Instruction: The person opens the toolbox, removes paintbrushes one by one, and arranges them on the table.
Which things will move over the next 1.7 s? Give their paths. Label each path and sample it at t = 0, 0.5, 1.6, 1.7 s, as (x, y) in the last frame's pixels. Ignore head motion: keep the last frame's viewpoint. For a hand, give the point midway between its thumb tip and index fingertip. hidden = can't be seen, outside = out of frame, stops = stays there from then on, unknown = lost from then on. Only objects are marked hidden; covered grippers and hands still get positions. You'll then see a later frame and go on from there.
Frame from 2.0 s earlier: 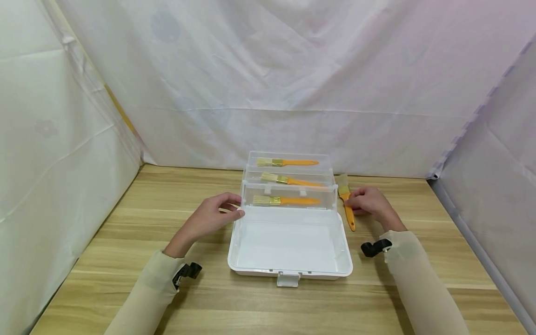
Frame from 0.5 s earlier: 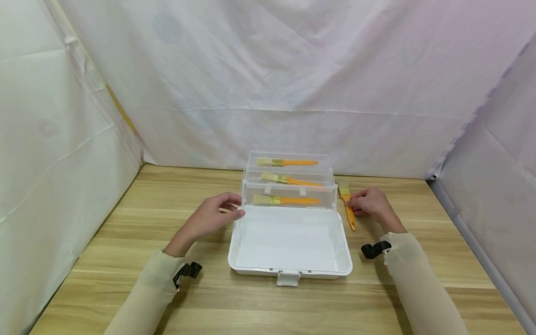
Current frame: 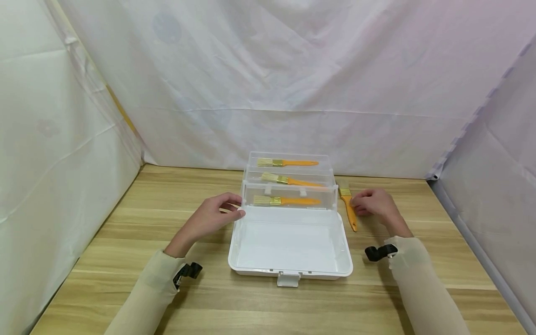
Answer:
right hand: (354, 202) (358, 189) (300, 194) unknown

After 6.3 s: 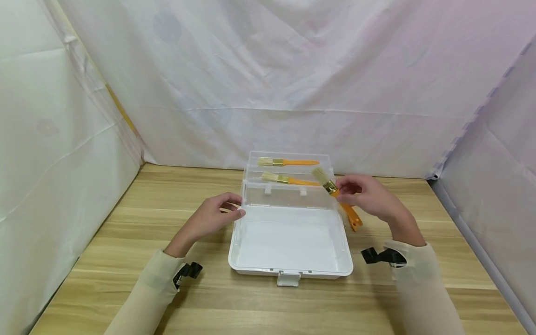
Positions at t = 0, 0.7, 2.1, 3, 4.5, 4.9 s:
orange-handled paintbrush: (337, 195) (352, 195) (362, 203) stops
right hand: (338, 195) (354, 195) (365, 202) (367, 202) (369, 192) (358, 182)

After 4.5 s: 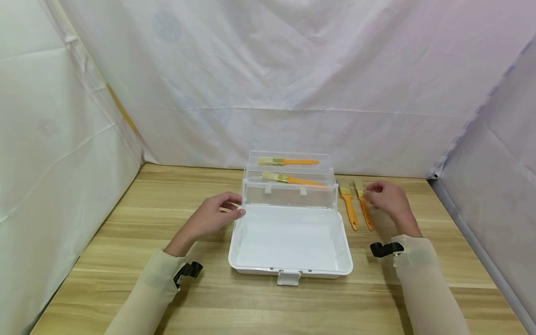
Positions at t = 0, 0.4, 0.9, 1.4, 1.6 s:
right hand: (369, 192) (358, 181) (343, 171) (322, 169) unknown

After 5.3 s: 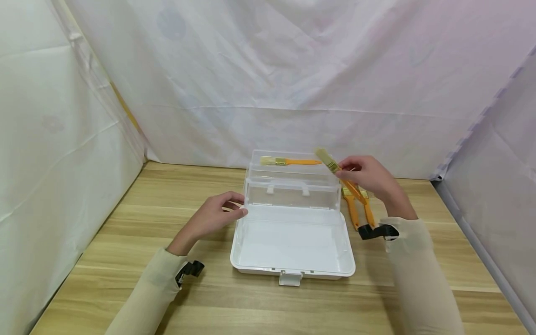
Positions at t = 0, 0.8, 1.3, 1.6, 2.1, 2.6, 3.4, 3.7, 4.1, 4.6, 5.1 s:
orange-handled paintbrush: hidden (362, 192) (377, 199) (384, 203) stops

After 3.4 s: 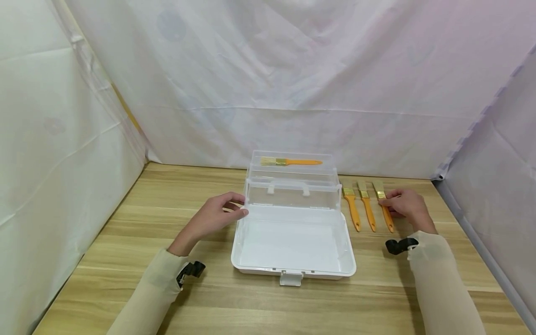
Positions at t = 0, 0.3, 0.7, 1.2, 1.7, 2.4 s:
right hand: (386, 202) (387, 202) (387, 197) (369, 180) (347, 165) (319, 149)

